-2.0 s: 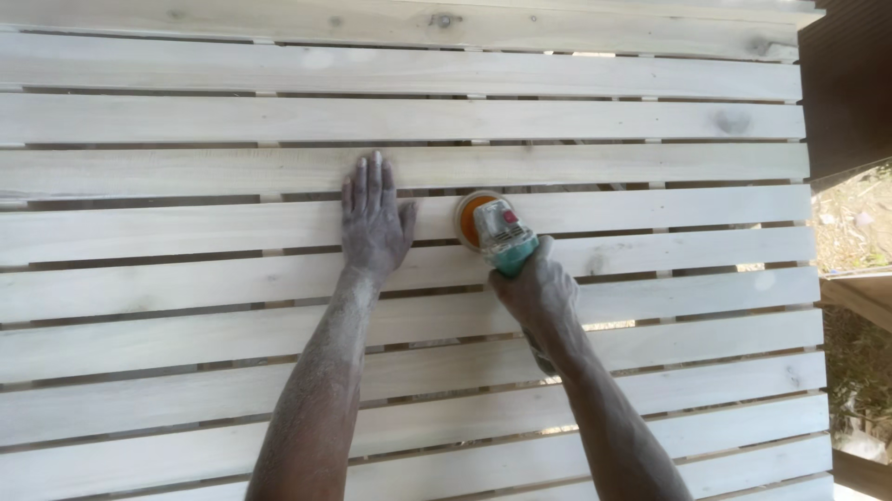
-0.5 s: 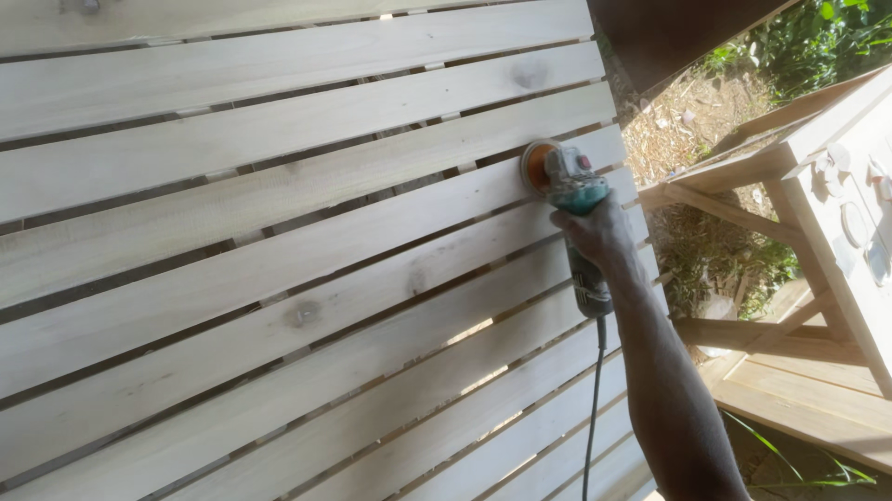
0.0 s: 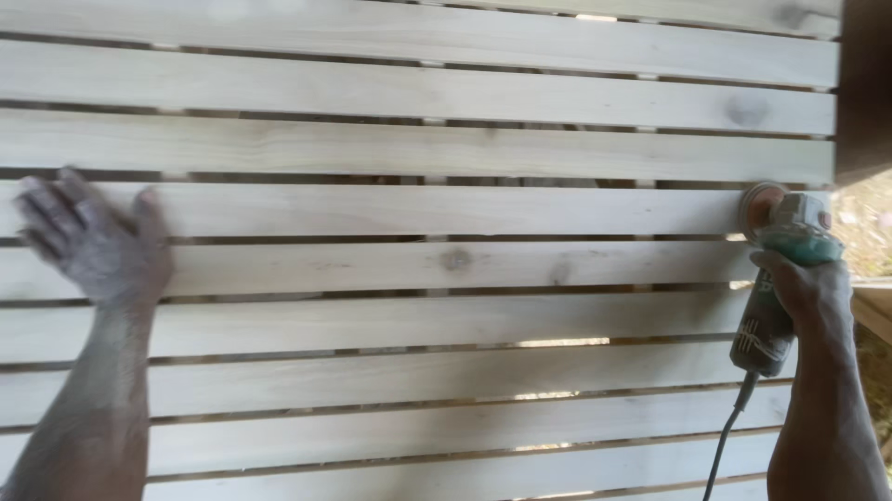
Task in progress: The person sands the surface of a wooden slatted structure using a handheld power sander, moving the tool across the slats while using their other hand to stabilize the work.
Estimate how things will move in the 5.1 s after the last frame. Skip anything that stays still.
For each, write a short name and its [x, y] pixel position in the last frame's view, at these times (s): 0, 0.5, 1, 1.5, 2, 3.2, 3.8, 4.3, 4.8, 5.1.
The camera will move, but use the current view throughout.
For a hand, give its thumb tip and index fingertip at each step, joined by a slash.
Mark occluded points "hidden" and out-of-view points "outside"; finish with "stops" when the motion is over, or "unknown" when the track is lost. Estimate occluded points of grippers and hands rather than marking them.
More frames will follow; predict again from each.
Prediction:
teal corded power sander with orange disc: [797, 255] [489, 218] [406, 185] [527, 197] [526, 188] outside [321, 121] [463, 158] outside outside
left hand: [164, 187]/[70, 165] [225, 177]/[140, 144] [262, 152]/[212, 109] [131, 156]/[38, 109] outside outside outside outside outside outside
right hand: [743, 246]/[779, 206] [471, 236]/[514, 217] [403, 211]/[435, 184] [503, 212]/[544, 197] [490, 194]/[519, 169] outside [296, 139]/[349, 119] [426, 162]/[462, 132] outside outside

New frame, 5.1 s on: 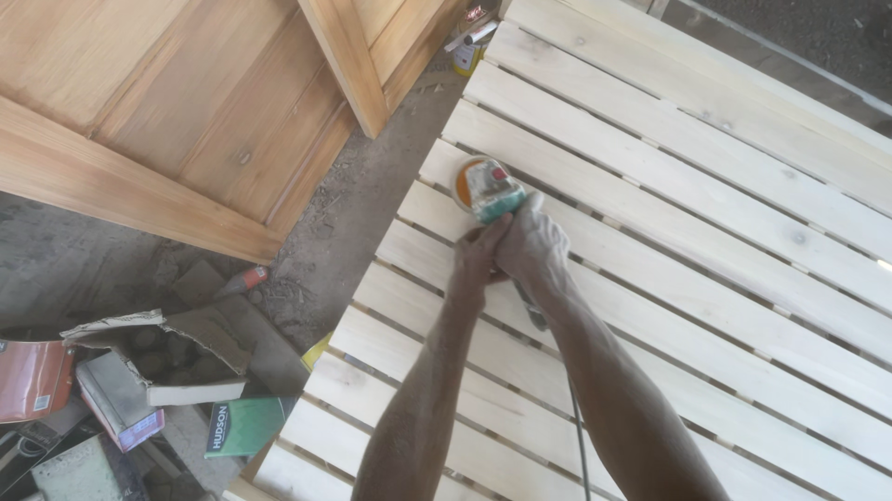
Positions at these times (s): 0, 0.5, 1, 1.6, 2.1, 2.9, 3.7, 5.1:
teal corded power sander with orange disc: [502, 210] [530, 210] [501, 224] [616, 290] [645, 323] [741, 397] outside [663, 374]
left hand: [504, 218]/[508, 229] [525, 212]/[525, 218] [504, 222]/[505, 227] [623, 294]/[615, 287] [651, 329]/[653, 311] [756, 411]/[743, 390] outside [669, 384]/[656, 383]
right hand: [500, 229]/[532, 211] [515, 222]/[548, 211] [499, 238]/[526, 225] [605, 301]/[634, 301] [623, 328]/[662, 330] [743, 408]/[767, 409] outside [638, 387]/[680, 378]

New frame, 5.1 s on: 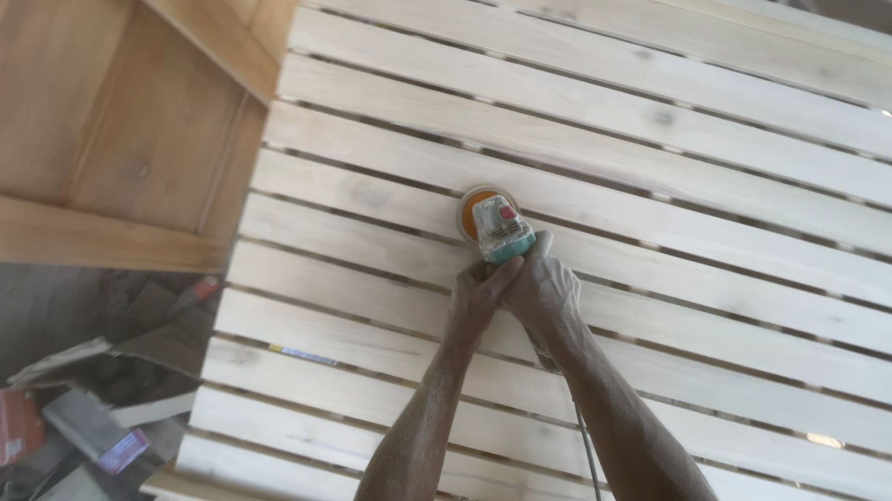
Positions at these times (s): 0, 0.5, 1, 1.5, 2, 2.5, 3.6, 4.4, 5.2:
teal corded power sander with orange disc: [513, 252] [315, 174] [334, 188] [407, 210] [411, 226] [622, 316] [880, 349] outside outside
left hand: [512, 259]/[514, 264] [309, 184]/[334, 188] [327, 193]/[350, 191] [403, 213]/[415, 225] [413, 235]/[425, 226] [632, 324]/[618, 320] [651, 257]/[614, 204] [748, 275]/[703, 215] [871, 319]/[849, 255]
right hand: [491, 271]/[531, 251] [327, 202]/[348, 170] [338, 218]/[361, 184] [385, 227]/[418, 202] [411, 253]/[438, 228] [601, 335]/[638, 319] [847, 344]/outside [883, 373]/outside outside

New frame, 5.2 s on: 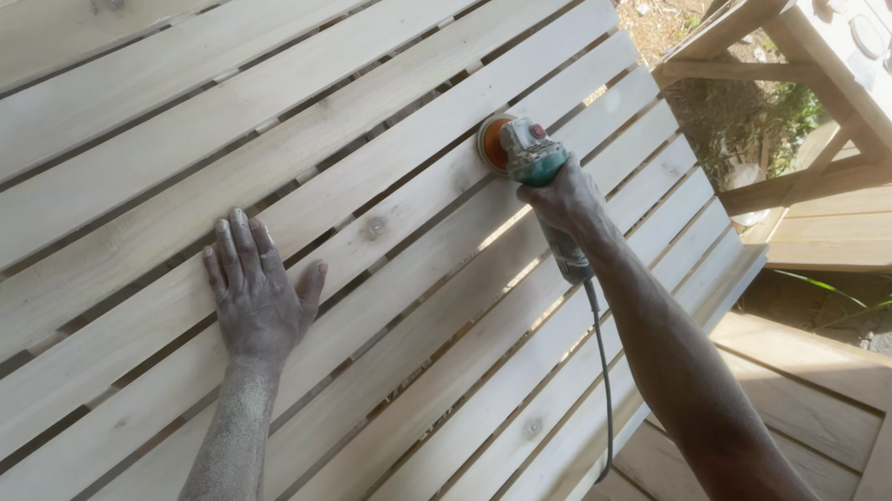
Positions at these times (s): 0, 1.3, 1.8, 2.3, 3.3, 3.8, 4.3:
teal corded power sander with orange disc: [542, 173] [561, 163] [615, 98] [633, 101] [534, 164] [601, 176] [615, 175]
left hand: [320, 263]/[252, 217] [358, 209]/[303, 172] [376, 209]/[311, 168] [376, 215]/[309, 176] [374, 214]/[324, 180] [373, 220]/[321, 188] [377, 225]/[319, 193]
right hand: [522, 191]/[548, 159] [542, 187]/[574, 162] [592, 116]/[611, 105] [609, 122]/[636, 113] [529, 187]/[548, 158] [581, 195]/[602, 173] [604, 189]/[627, 166]

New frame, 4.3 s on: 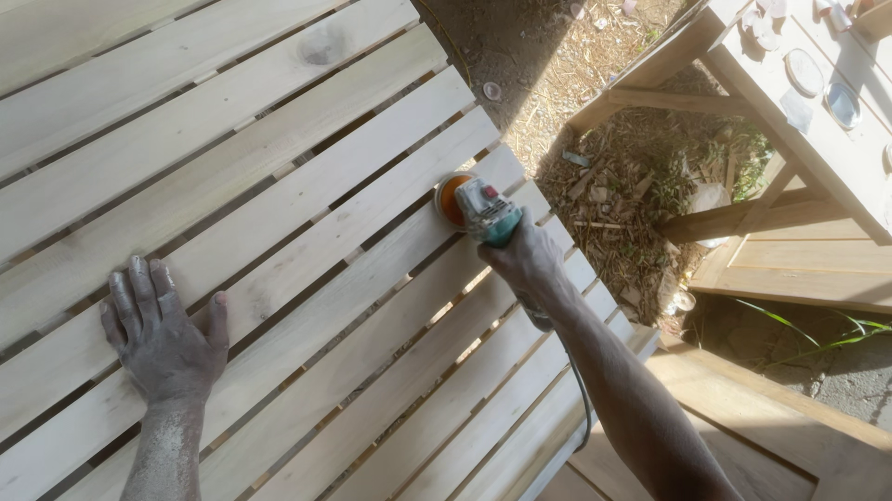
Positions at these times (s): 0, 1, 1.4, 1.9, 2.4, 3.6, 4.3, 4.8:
teal corded power sander with orange disc: [502, 228] [507, 200] [444, 274] [317, 375] [204, 483] outside [277, 336] [402, 230]
left hand: [219, 294]/[150, 259] [215, 320]/[141, 293] [220, 301]/[146, 276] [154, 336]/[99, 302] outside outside [269, 355]/[284, 339] [82, 479]/[13, 463]
right hand: [489, 244]/[515, 219] [485, 222]/[503, 201] [421, 297]/[452, 258] [300, 402]/[333, 355] [206, 499]/[224, 455] outside [272, 355]/[305, 328] [383, 254]/[410, 220]

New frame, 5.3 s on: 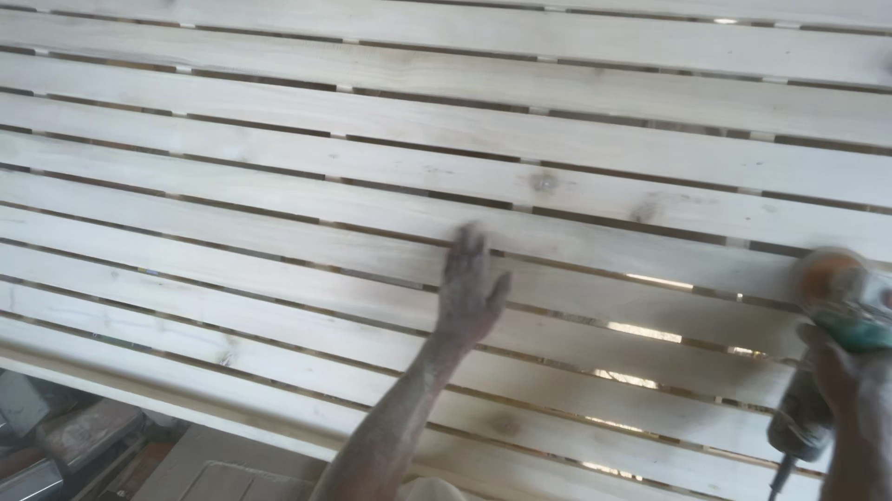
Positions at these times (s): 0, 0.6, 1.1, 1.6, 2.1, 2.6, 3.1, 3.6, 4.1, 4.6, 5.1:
teal corded power sander with orange disc: [845, 338] [602, 312] [522, 311] [770, 387] [579, 289] [427, 199] [306, 112] [297, 113] [357, 123] [596, 251] [795, 332]
left hand: [507, 273]/[482, 238] [586, 325]/[595, 324] [534, 330]/[540, 311] [786, 412]/[764, 398] [582, 302]/[584, 300] [410, 203]/[437, 218] [288, 113]/[334, 136] [274, 118]/[316, 125] [345, 127]/[380, 134] [598, 263]/[600, 266] [785, 330]/[744, 329]
right hand: [792, 326]/[824, 310] [574, 319]/[621, 324] [526, 343]/[553, 316] [729, 397]/[794, 398] [558, 306]/[602, 290] [417, 220]/[447, 187] [312, 138]/[330, 96] [294, 134]/[319, 102] [363, 152]/[387, 126] [572, 270]/[616, 262] [751, 330]/[819, 329]

